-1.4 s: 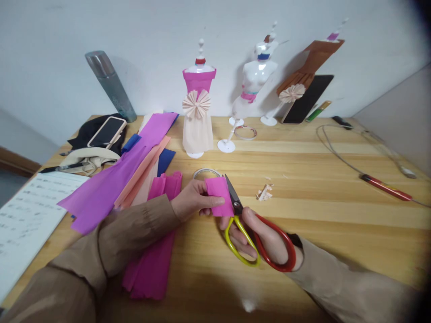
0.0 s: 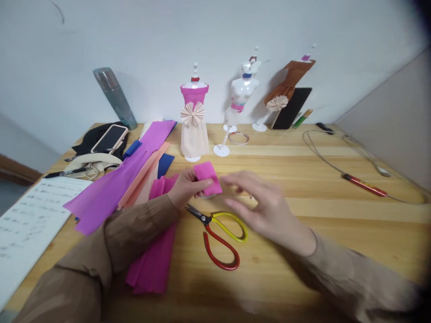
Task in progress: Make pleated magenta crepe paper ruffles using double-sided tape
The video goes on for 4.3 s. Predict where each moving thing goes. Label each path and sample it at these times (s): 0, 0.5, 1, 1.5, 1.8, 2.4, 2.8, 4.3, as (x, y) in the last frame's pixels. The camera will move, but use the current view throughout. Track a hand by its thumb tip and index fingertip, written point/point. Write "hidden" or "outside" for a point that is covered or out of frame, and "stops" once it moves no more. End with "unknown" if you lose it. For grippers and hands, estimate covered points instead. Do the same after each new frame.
white double-sided tape roll: (204, 175) (204, 175) (202, 177) (212, 169) (212, 170) (201, 174) (216, 189) (224, 170)
small magenta crepe paper piece: (208, 179) (238, 183) (232, 182) (227, 178) (235, 169) (226, 192) stops
left hand: (217, 181)/(209, 186) (219, 193)/(214, 196) (200, 188)/(200, 192) (211, 180)/(206, 179) (211, 174)/(205, 177) (207, 167)/(202, 173) (219, 177)/(219, 193) (213, 179)/(217, 183)
right hand: (224, 198)/(216, 181) (234, 175)/(235, 177) (228, 168)/(233, 176) (229, 167)/(223, 169) (239, 157)/(234, 161) (226, 174)/(219, 158) (225, 174)/(219, 173) (221, 179)/(219, 175)

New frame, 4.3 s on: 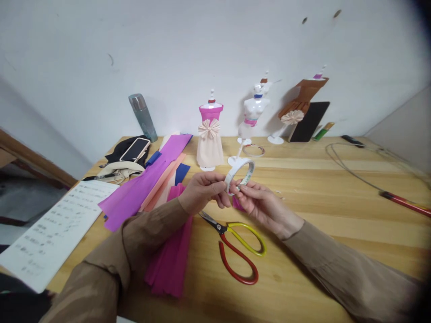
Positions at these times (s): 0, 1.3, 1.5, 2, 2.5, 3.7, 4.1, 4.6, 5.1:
scissors with red and yellow handles: (234, 240) (234, 240) (234, 240) (234, 240) (234, 240) (232, 235) (250, 196) (257, 192) (242, 211)
white double-sided tape roll: (240, 177) (239, 176) (236, 182) (228, 187) (241, 185) (217, 156) (198, 139) (217, 161) (210, 156)
short white tape scrap: hidden hidden hidden hidden hidden hidden (224, 143) (221, 160) (218, 177)
left hand: (230, 184)/(233, 189) (236, 191)/(234, 196) (234, 196)/(233, 202) (230, 201)/(222, 214) (236, 200)/(233, 206) (206, 164)/(209, 168) (185, 149)/(189, 152) (205, 170)/(205, 176) (199, 166)/(200, 170)
right hand: (237, 187)/(235, 183) (238, 187)/(243, 196) (251, 188)/(246, 184) (245, 195)/(241, 194) (259, 178)/(262, 181) (241, 239)/(219, 226) (250, 196)/(231, 188) (251, 184)/(233, 186) (230, 212)/(226, 215)

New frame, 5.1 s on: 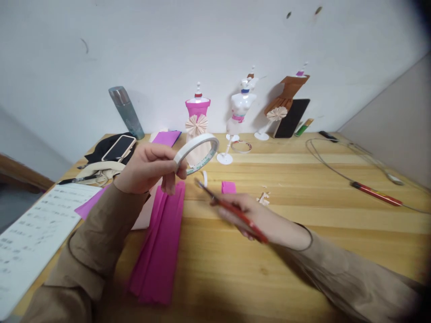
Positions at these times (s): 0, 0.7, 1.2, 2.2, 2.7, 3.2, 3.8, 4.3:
scissors with red and yellow handles: (230, 211) (224, 240) stops
white double-sided tape roll: (197, 154) (210, 161) (217, 169) (227, 194) (245, 174) (237, 181) (232, 184) (228, 187)
left hand: (185, 166)/(186, 171) (198, 171)/(198, 174) (205, 178)/(205, 183) (234, 199)/(231, 199) (210, 171)/(219, 168) (229, 189)/(227, 200) (230, 199)/(235, 197) (228, 200)/(232, 198)
right hand: (219, 212)/(215, 215) (200, 202)/(196, 195) unknown

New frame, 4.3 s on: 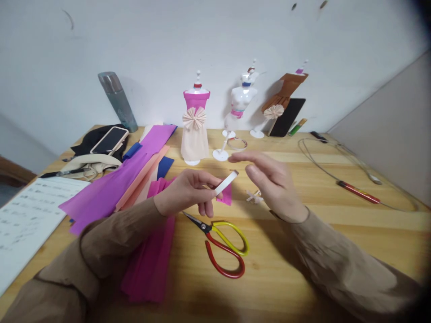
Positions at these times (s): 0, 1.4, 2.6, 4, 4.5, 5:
white double-sided tape roll: (225, 183) (222, 174) (220, 182) (224, 188) (232, 179) (227, 176)
left hand: (224, 197)/(228, 195) (214, 184)/(214, 186) (196, 163)/(198, 170) (222, 183)/(225, 187) (221, 185)/(225, 182) (212, 181)/(215, 182)
right hand: (243, 168)/(230, 166) (236, 165)/(232, 160) (236, 177)/(232, 187) (237, 177)/(235, 188) (244, 169)/(245, 181) (238, 176)/(236, 185)

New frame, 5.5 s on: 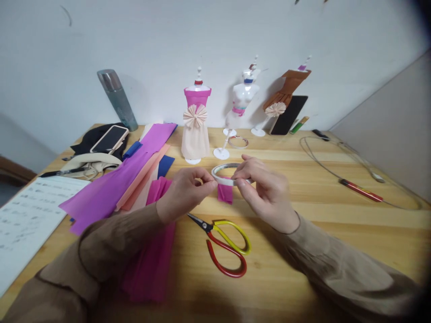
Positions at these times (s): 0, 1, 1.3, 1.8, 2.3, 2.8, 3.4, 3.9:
white double-sided tape roll: (227, 174) (228, 184) (227, 184) (222, 179) (210, 171) (211, 159) stops
small magenta crepe paper piece: (226, 193) (226, 193) (226, 193) (226, 193) (226, 193) (217, 186) (221, 186) (225, 185)
left hand: (217, 184)/(213, 190) (227, 185)/(222, 196) (225, 189)/(219, 199) (219, 184)/(212, 194) (209, 177)/(204, 189) (206, 163)/(206, 172) (202, 163)/(203, 172) (203, 164)/(203, 173)
right hand: (236, 181)/(235, 189) (240, 177)/(234, 184) (238, 177)/(233, 185) (234, 175)/(227, 166) (238, 177)/(234, 179) (222, 195)/(225, 199) (235, 187)/(233, 184) (244, 185)/(244, 184)

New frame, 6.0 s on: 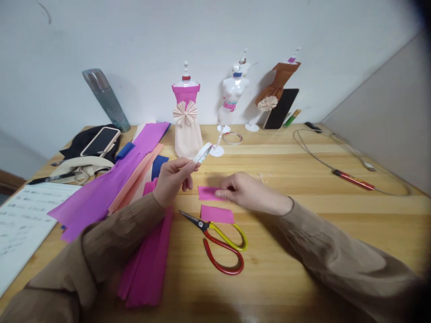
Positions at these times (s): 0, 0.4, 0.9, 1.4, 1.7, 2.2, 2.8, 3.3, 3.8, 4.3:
white double-sided tape roll: (201, 155) (206, 156) (207, 161) (210, 170) (212, 175) stops
small magenta crepe paper piece: (211, 193) (210, 194) (211, 195) (231, 196) (227, 190) (225, 189) (224, 189) (223, 189) (225, 186) (224, 191)
left hand: (198, 162)/(199, 171) (201, 164)/(201, 173) (204, 166)/(201, 175) (205, 174)/(204, 184) (210, 181)/(211, 185) (209, 181)/(218, 181) (207, 185)/(216, 189) (207, 184)/(212, 192) (208, 179)/(210, 191) (205, 184)/(213, 189)
right hand: (215, 193)/(227, 200) (215, 188)/(214, 193) (216, 191)/(217, 193) (226, 193)/(223, 191) (224, 184)/(229, 189) (220, 183)/(233, 190) (219, 182)/(232, 188) (219, 183)/(231, 190) (218, 179)/(225, 183) (217, 184)/(227, 189)

